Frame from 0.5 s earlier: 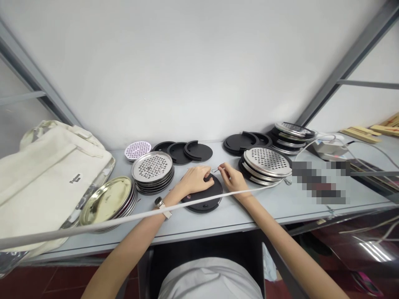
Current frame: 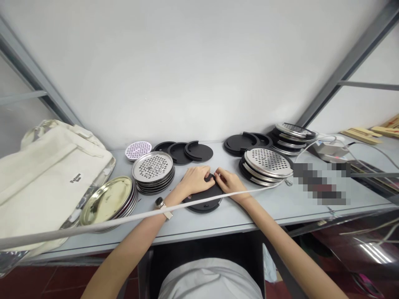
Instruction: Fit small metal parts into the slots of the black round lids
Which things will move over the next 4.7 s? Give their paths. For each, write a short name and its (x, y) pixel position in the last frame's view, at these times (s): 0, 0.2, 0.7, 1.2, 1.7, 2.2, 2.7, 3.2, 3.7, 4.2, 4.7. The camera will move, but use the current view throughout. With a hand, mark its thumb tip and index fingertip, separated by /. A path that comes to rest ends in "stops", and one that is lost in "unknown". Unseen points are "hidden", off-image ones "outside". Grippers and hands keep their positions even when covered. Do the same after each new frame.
left hand: (211, 179)/(207, 178) (211, 179)/(208, 176) (212, 178)/(214, 176) (212, 178)/(212, 177) (211, 178)/(216, 172) (212, 178)/(217, 174) (212, 178)/(219, 172) (210, 176)/(217, 170) (210, 179)/(206, 179) (207, 172)/(209, 171) (212, 180)/(217, 168)

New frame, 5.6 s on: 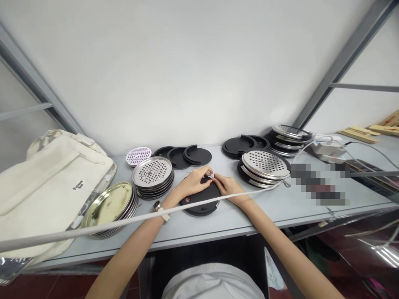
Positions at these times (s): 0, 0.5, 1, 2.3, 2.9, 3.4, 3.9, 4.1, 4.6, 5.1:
left hand: (210, 180)/(214, 176) (210, 181)/(216, 175) (208, 181)/(204, 182) (208, 180)/(205, 180) (208, 181)/(205, 181) (209, 183)/(203, 183) (210, 185)/(204, 187) stops
right hand: (214, 180)/(213, 183) (214, 180)/(211, 181) (215, 178)/(215, 182) (214, 178)/(207, 174) (211, 178)/(211, 176) (209, 175)/(211, 176) (208, 177)/(211, 178) (208, 178)/(212, 179) (212, 177)/(210, 180) (212, 177)/(213, 178)

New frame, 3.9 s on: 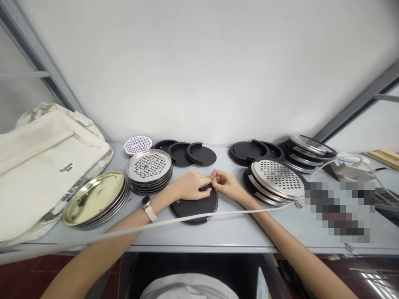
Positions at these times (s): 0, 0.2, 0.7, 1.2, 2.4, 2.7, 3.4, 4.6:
right hand: (209, 181)/(212, 182) (209, 182)/(213, 183) (214, 182)/(210, 184) (214, 182)/(214, 182) (212, 183)/(219, 190) stops

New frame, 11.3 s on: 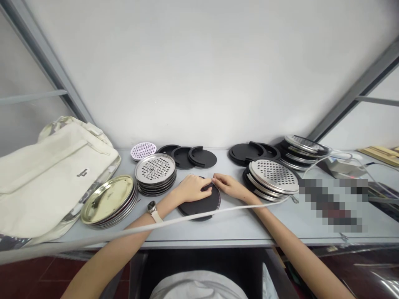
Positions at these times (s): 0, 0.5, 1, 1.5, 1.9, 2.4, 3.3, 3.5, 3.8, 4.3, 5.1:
left hand: (211, 189)/(207, 188) (211, 188)/(206, 189) (211, 188)/(205, 188) (211, 188)/(210, 179) (211, 188)/(211, 182) (211, 188)/(210, 183) (211, 187)/(210, 184) (211, 187)/(209, 185) (211, 188)/(209, 186) (209, 186)/(210, 181) (209, 186)/(206, 184)

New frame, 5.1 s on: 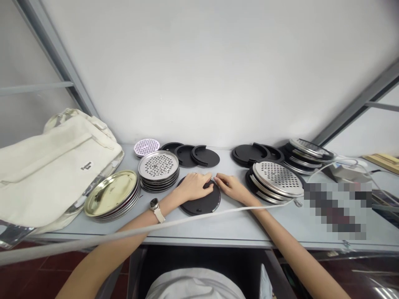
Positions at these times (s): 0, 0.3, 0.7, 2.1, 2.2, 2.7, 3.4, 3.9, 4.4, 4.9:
left hand: (212, 185)/(209, 183) (213, 185)/(208, 183) (213, 183)/(218, 165) (212, 184)/(218, 168) (212, 184)/(218, 168) (211, 182)/(218, 168) (209, 182)/(213, 175) (210, 182)/(216, 175) stops

